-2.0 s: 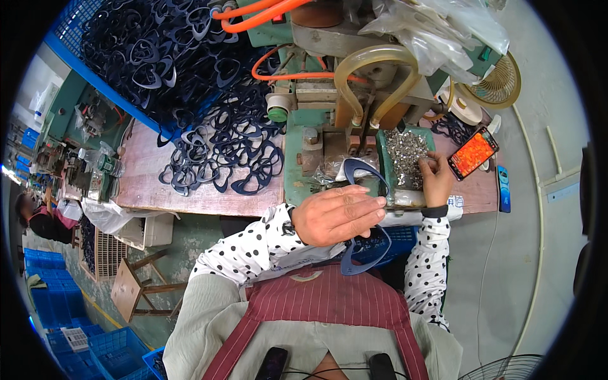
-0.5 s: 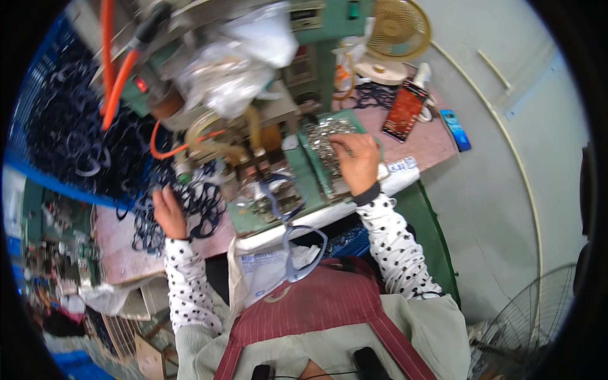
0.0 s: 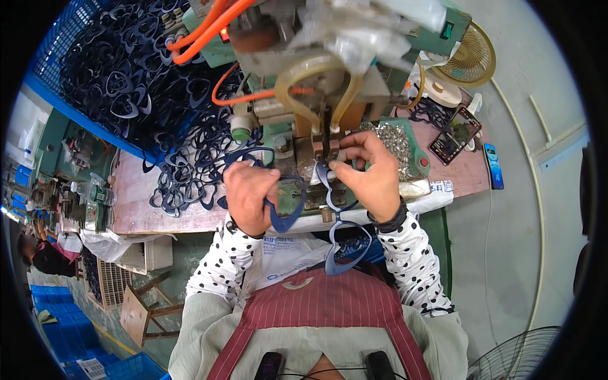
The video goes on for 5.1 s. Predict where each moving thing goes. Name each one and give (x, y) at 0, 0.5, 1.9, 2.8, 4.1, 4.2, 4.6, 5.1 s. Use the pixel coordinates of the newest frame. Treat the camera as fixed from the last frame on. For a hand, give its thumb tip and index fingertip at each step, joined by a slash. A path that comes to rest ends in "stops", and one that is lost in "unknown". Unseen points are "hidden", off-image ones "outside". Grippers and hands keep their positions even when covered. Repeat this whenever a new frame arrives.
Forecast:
navy heart-shaped glasses frame: (266, 186) (339, 230) (336, 216) (336, 216) hidden hidden hidden hidden
navy heart-shaped glasses frame: hidden hidden hidden (245, 183) (338, 220) stops
left hand: (272, 183)/(278, 171) (344, 233)/(355, 220) (214, 167)/(213, 162) (247, 175)/(245, 161) (254, 179)/(251, 178) (247, 175)/(240, 174) (232, 159)/(227, 161) (216, 154)/(224, 156)
right hand: (334, 166)/(345, 143) (376, 148)/(391, 123) (400, 156)/(400, 151) (328, 164)/(341, 141) (403, 158)/(404, 155) (400, 157)/(401, 154) (398, 158)/(400, 154) (349, 170)/(350, 155)

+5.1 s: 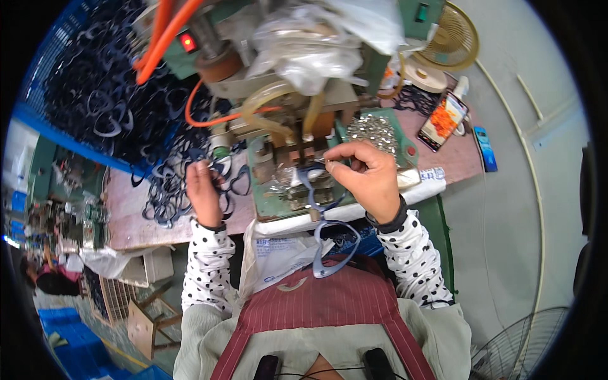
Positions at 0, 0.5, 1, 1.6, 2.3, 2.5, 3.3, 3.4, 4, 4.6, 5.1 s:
navy heart-shaped glasses frame: (222, 188) (263, 206) (328, 216) (320, 219) (320, 219) (320, 219) hidden hidden hidden hidden hidden
navy heart-shaped glasses frame: hidden hidden hidden hidden hidden hidden (245, 217) (307, 224) (333, 214) stops
left hand: (199, 163)/(208, 164) (252, 194)/(260, 186) (320, 199)/(333, 194) (267, 209)/(269, 205) (207, 218)/(206, 213) (200, 204)/(199, 191) (251, 227)/(251, 197) (316, 253)/(324, 237) (335, 261)/(351, 240) (211, 154)/(209, 151) (215, 162)/(215, 148)
right hand: (331, 166)/(330, 151) (308, 163)/(325, 132) (385, 145)/(393, 134) (387, 142)/(388, 140) (381, 142)/(381, 138) (353, 151)/(349, 142) (309, 161)/(326, 132) (321, 154)/(338, 123) (378, 157)/(383, 147) (394, 142)/(395, 140) (396, 141)/(396, 137)

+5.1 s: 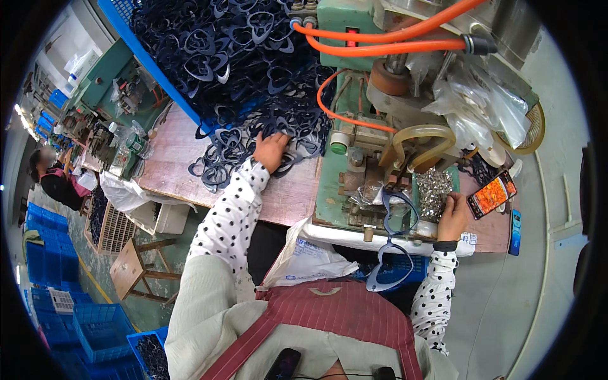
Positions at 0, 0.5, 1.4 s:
navy heart-shaped glasses frame: hidden (271, 162) (389, 241)
left hand: (282, 149)/(288, 137) (282, 142)/(277, 139) (386, 252)/(406, 239)
right hand: (450, 198)/(451, 195) (411, 199)/(413, 189) (444, 206)/(451, 197)

